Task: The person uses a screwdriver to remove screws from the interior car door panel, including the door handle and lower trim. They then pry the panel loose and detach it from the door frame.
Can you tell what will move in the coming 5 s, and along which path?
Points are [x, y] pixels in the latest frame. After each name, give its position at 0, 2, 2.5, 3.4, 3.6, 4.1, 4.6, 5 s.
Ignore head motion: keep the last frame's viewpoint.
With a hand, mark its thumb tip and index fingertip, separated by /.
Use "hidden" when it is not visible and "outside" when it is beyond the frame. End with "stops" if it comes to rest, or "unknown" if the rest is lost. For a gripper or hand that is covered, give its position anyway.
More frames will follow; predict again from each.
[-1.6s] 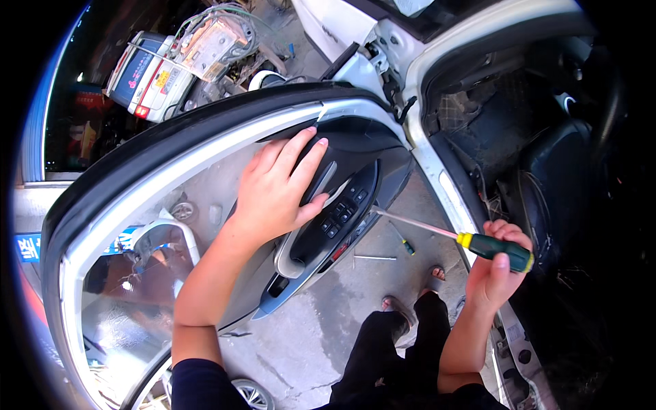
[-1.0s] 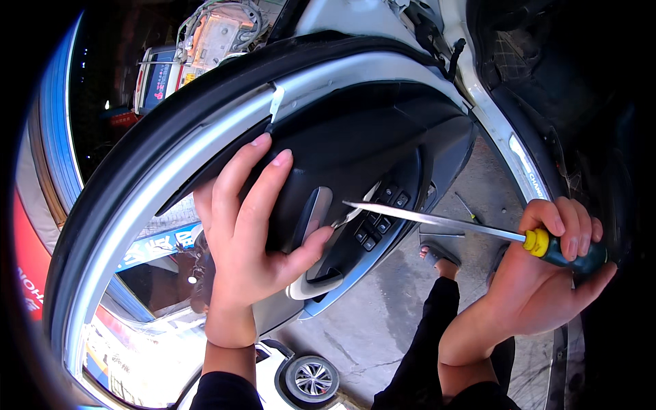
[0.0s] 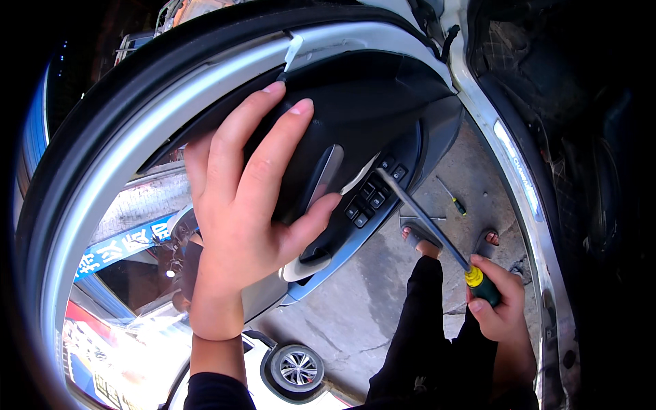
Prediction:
large flathead screwdriver with green and yellow handle: [446, 244] [477, 216] [442, 247] [455, 224] [452, 217] [438, 245] [458, 203] [464, 178]
left hand: [313, 191]/[299, 106] [320, 201]/[319, 122] [324, 200]/[328, 119] [324, 193]/[322, 107] [323, 193]/[321, 107] [323, 197]/[328, 116] [326, 197]/[329, 106] [325, 198]/[328, 106]
right hand: [472, 298]/[470, 262] [533, 275]/[523, 225] [472, 317]/[482, 275] [499, 274]/[486, 240] [495, 269]/[489, 229] [470, 300]/[474, 256] [511, 246]/[492, 215] [527, 207]/[502, 183]

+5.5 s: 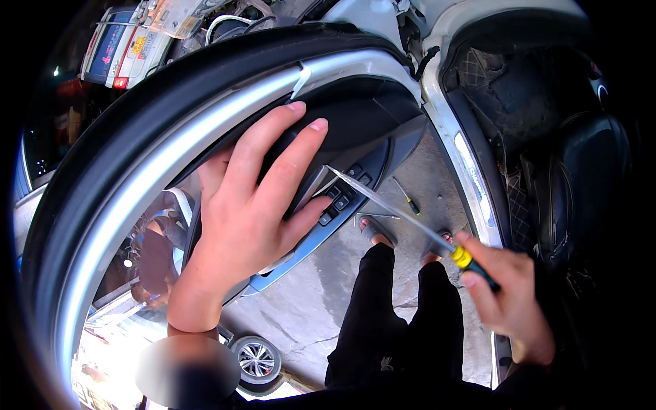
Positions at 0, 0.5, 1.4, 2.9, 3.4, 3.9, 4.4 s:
large flathead screwdriver with green and yellow handle: [420, 228] [416, 221] [417, 177] [435, 210] [430, 219] [420, 237] [412, 205]
left hand: [302, 203]/[319, 130] [307, 203]/[320, 133] [313, 209]/[308, 158] [302, 194]/[329, 162] [302, 193]/[313, 174] [294, 197]/[303, 170] [297, 191]/[291, 117]
right hand: [464, 271]/[461, 228] [455, 269]/[445, 237] [471, 194]/[448, 186] [444, 270]/[439, 243] [441, 268]/[436, 247] [421, 248]/[425, 242] [416, 231]/[426, 221]

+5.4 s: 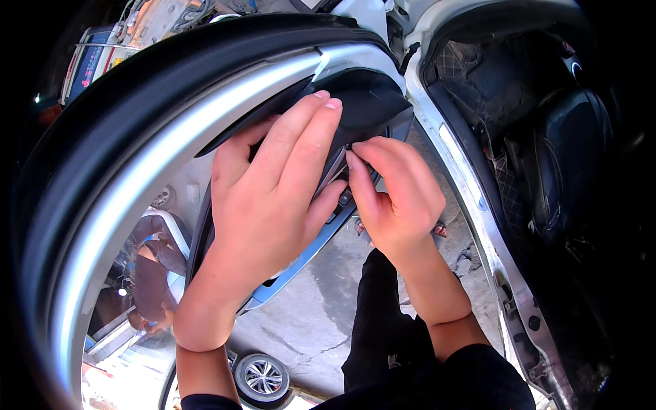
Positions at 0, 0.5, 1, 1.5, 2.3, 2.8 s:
left hand: [321, 183]/[333, 108] [319, 182]/[335, 108] [318, 187]/[331, 107] [318, 189]/[330, 108] [303, 187]/[278, 142] [336, 368]/[336, 364]
right hand: [353, 160]/[363, 149] [357, 151]/[365, 142] [357, 151]/[366, 140] [364, 155]/[370, 148] [389, 226]/[404, 219] [390, 304]/[401, 284]

